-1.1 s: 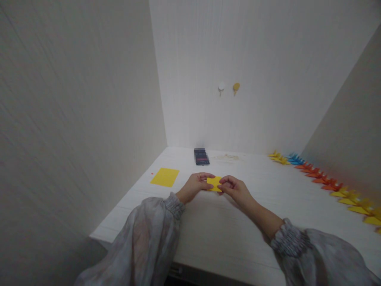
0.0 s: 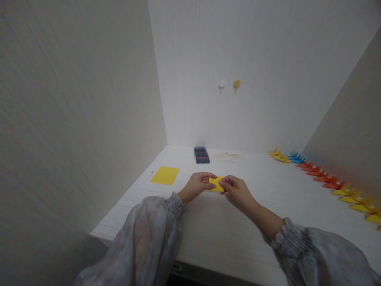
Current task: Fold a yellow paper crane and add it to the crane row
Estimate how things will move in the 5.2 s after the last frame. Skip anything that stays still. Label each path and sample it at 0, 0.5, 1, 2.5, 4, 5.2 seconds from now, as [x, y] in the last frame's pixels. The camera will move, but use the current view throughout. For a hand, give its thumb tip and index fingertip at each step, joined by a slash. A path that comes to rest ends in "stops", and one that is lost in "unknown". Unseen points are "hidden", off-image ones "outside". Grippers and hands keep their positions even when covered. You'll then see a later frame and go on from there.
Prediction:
left hand: [218, 188]/[218, 178] [218, 188]/[217, 178] [218, 189]/[212, 176] [216, 187]/[212, 178] [219, 193]/[213, 178] [213, 197]/[211, 182]
right hand: [219, 182]/[221, 184] [220, 182]/[224, 178] [219, 181]/[221, 184] [220, 181]/[222, 184] [217, 182]/[220, 185] [220, 192]/[217, 184]

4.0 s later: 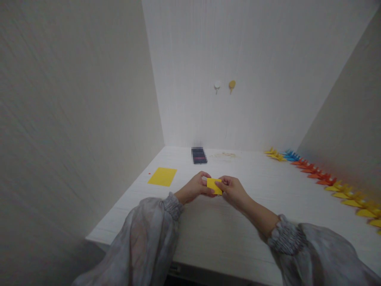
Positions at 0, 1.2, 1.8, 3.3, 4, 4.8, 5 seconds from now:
left hand: [216, 193]/[210, 178] [211, 197]/[208, 182] [214, 199]/[211, 183] [212, 184]/[206, 173] [208, 180]/[202, 171] [209, 178]/[208, 182] [209, 177]/[208, 179]
right hand: [215, 182]/[217, 185] [217, 192]/[215, 184] [215, 189]/[218, 190] [219, 180]/[222, 184] [217, 180]/[219, 184] [216, 181]/[218, 184] [215, 183]/[217, 184]

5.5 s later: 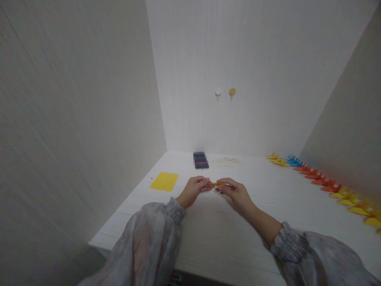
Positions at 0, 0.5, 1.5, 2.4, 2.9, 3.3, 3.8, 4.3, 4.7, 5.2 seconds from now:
left hand: [210, 179]/[211, 183] [213, 185]/[211, 184] [213, 183]/[212, 186] [214, 185]/[210, 184] [214, 184]/[213, 179] [214, 188]/[213, 184] [213, 186]/[213, 184] stops
right hand: [219, 188]/[218, 183] [220, 185]/[219, 184] [218, 188]/[218, 185] [219, 188]/[219, 183] [217, 189]/[220, 191] [219, 189]/[221, 191] [218, 189]/[220, 191] [218, 187]/[221, 190] [218, 188]/[222, 190] [219, 188]/[224, 184]

